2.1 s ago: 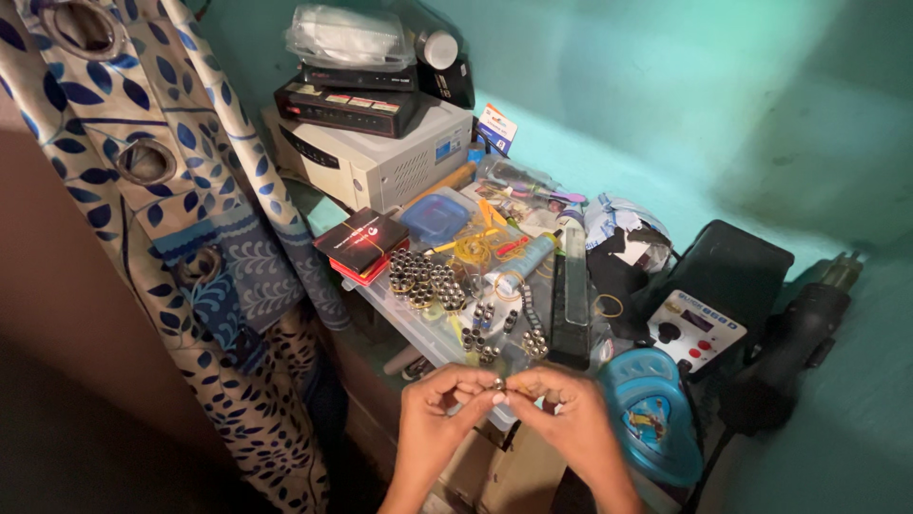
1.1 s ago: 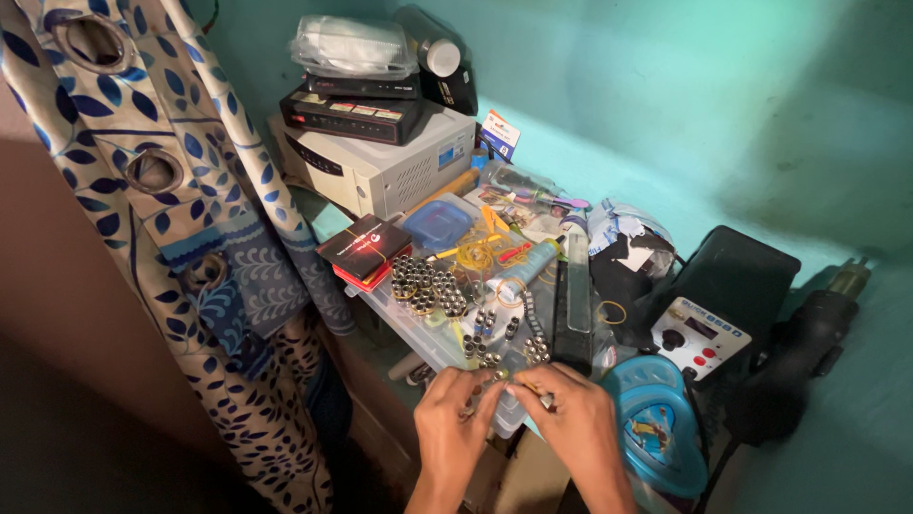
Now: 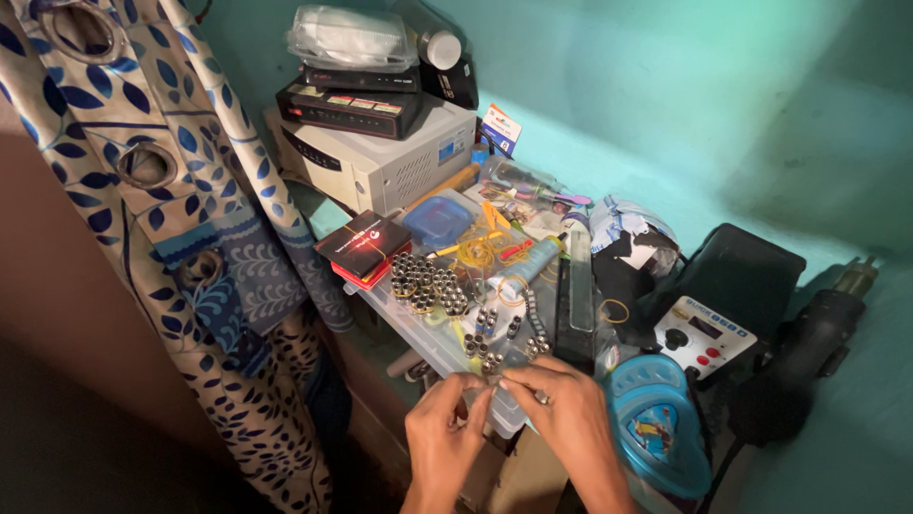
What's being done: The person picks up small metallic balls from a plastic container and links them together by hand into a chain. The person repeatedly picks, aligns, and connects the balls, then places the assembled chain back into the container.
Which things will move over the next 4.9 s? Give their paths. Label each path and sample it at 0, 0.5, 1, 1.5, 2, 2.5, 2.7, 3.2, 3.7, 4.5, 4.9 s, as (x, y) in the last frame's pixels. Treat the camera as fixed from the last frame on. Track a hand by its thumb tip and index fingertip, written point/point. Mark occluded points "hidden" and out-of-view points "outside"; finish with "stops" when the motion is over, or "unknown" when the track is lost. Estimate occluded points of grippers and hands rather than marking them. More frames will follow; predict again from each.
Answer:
left hand: (490, 392)/(478, 384) (494, 390)/(492, 381) (497, 389)/(502, 372) (475, 379)/(467, 368) (480, 378)/(469, 367) (480, 388)/(470, 376) (487, 392)/(476, 380) (498, 390)/(495, 383) (491, 389)/(485, 382) (484, 382)/(472, 369) (485, 381)/(473, 369)

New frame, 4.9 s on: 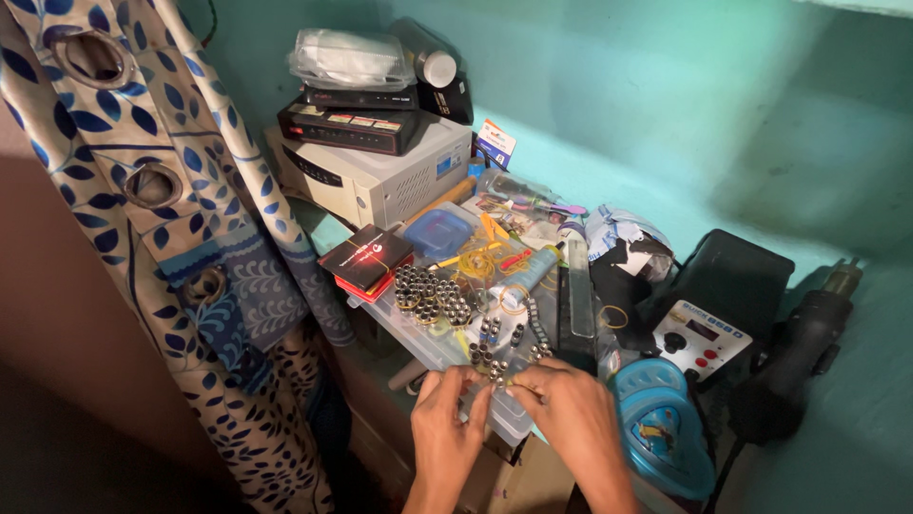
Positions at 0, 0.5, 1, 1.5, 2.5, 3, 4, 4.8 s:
yellow rubber band: (501, 384) (501, 390) (502, 392) (502, 390) (500, 386) (500, 389) (528, 410) (513, 454)
left hand: (488, 388)/(475, 376) (485, 398)/(480, 392) (498, 402)/(491, 389) (497, 388)/(489, 378) (493, 397)/(487, 389) (493, 399)/(480, 380) (517, 427)/(513, 407) (470, 439)/(477, 446)
right hand: (514, 391)/(517, 383) (518, 393)/(517, 380) (514, 399)/(512, 383) (510, 399)/(511, 390) (510, 392)/(515, 384) (508, 390)/(513, 378) (542, 415)/(520, 385) (564, 445)/(555, 460)

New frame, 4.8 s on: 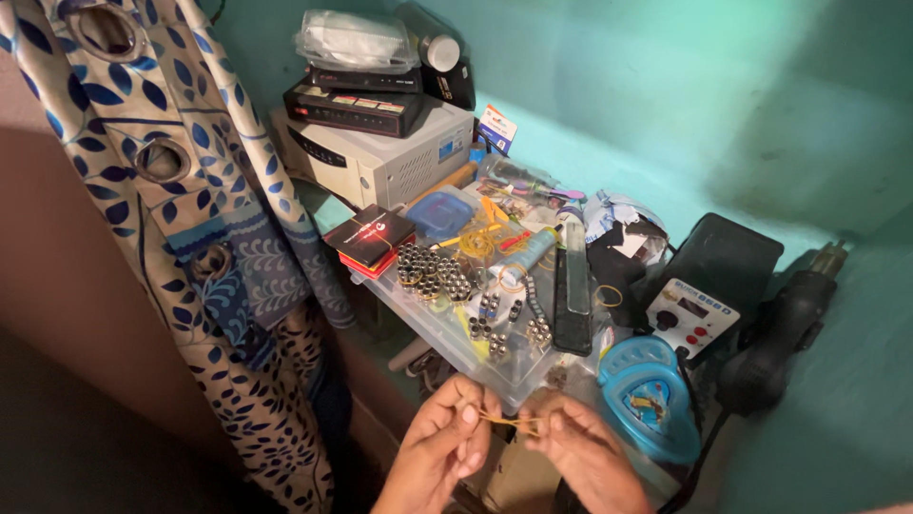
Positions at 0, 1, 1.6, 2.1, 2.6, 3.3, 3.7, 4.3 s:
yellow rubber band: (509, 421) (506, 442) (530, 417) (507, 416) (539, 423) (561, 405) (547, 390) (543, 391)
left hand: (469, 406)/(476, 413) (475, 459)/(458, 455) (480, 461)/(511, 415) (479, 422)/(504, 385) (531, 456)/(511, 421) (502, 433)/(503, 424) (467, 359)/(488, 329) (474, 346)/(487, 327)
right hand: (558, 415)/(549, 429) (591, 408)/(572, 441) (569, 414)/(540, 377) (531, 424)/(505, 401) (536, 423)/(538, 390) (548, 411)/(548, 359) (541, 395)/(533, 367) (533, 396)/(526, 371)

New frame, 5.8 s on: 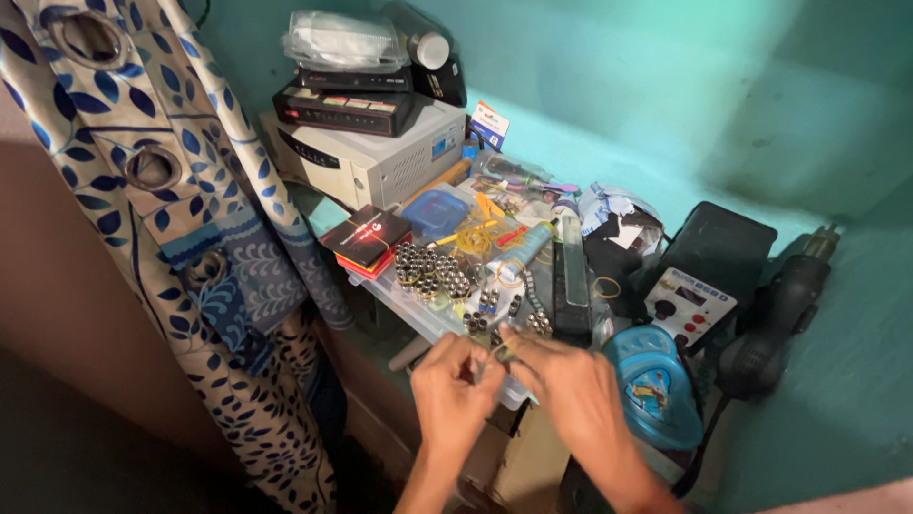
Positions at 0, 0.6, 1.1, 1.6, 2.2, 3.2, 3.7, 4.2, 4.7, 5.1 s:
yellow rubber band: (499, 353) (489, 336) (485, 339) (488, 342) (488, 341) hidden hidden hidden hidden hidden
left hand: (489, 361)/(480, 362) (476, 345)/(473, 336) (473, 338)/(470, 337) (479, 335)/(477, 325) (477, 338)/(477, 329) (487, 340)/(481, 333) (480, 363)/(498, 334) (483, 363)/(505, 333) (490, 361)/(506, 339) (488, 363)/(503, 345)
right hand: (513, 370)/(506, 329) (503, 362)/(502, 318) (497, 358)/(492, 318) (498, 357)/(496, 325) (494, 353)/(489, 327) (495, 353)/(491, 330) (497, 349)/(494, 327) (509, 351)/(507, 333) (531, 339)/(519, 335) (528, 334)/(516, 324)

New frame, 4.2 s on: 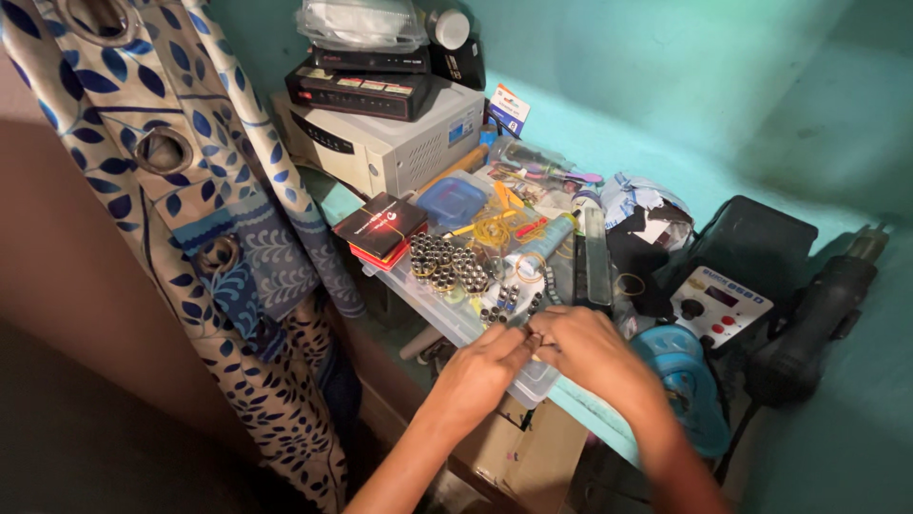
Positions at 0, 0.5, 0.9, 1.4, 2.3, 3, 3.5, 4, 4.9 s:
left hand: (511, 368)/(535, 338) (518, 366)/(535, 344) (515, 368)/(532, 349) (516, 371)/(528, 360) (511, 373)/(523, 357) (510, 369)/(530, 360) (511, 363)/(533, 345) (525, 362)/(534, 345) (534, 368)/(525, 321)
right hand: (538, 356)/(536, 337) (561, 344)/(548, 339) (558, 338)/(545, 327) (557, 341)/(543, 302) (561, 338)/(538, 293) (565, 326)/(566, 304) (577, 343)/(563, 319) (554, 349)/(541, 329) (548, 348)/(544, 327)

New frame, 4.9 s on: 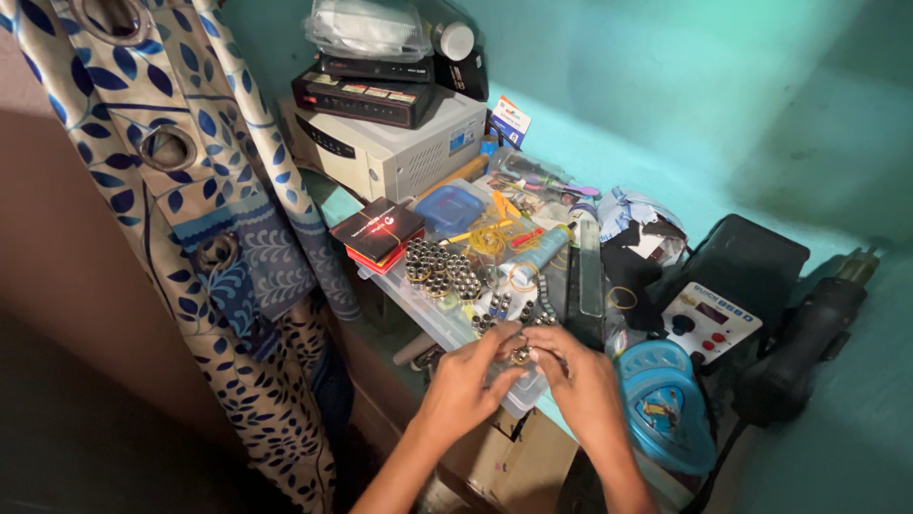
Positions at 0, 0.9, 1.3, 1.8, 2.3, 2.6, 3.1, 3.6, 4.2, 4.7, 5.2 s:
small bundle of metal beads: (521, 354) (523, 357) (532, 352) (514, 344) (445, 304) (459, 319) (482, 283) hidden hidden hidden hidden
left hand: (522, 372)/(514, 325) (511, 376)/(508, 351) (527, 367)/(528, 352) (513, 351)/(515, 338) (427, 315)/(432, 305) (442, 328)/(446, 317) (466, 297)/(471, 280) (483, 305)/(494, 275) (493, 316)/(504, 288) (500, 319)/(504, 295) (497, 320)/(505, 297)
right hand: (536, 353)/(533, 332) (571, 350)/(566, 323) (585, 355)/(588, 322) (600, 355)/(603, 331) (524, 325)/(521, 271) (515, 323)/(503, 271) (513, 328)/(499, 274) (512, 333)/(503, 275) (507, 331)/(519, 285) stops

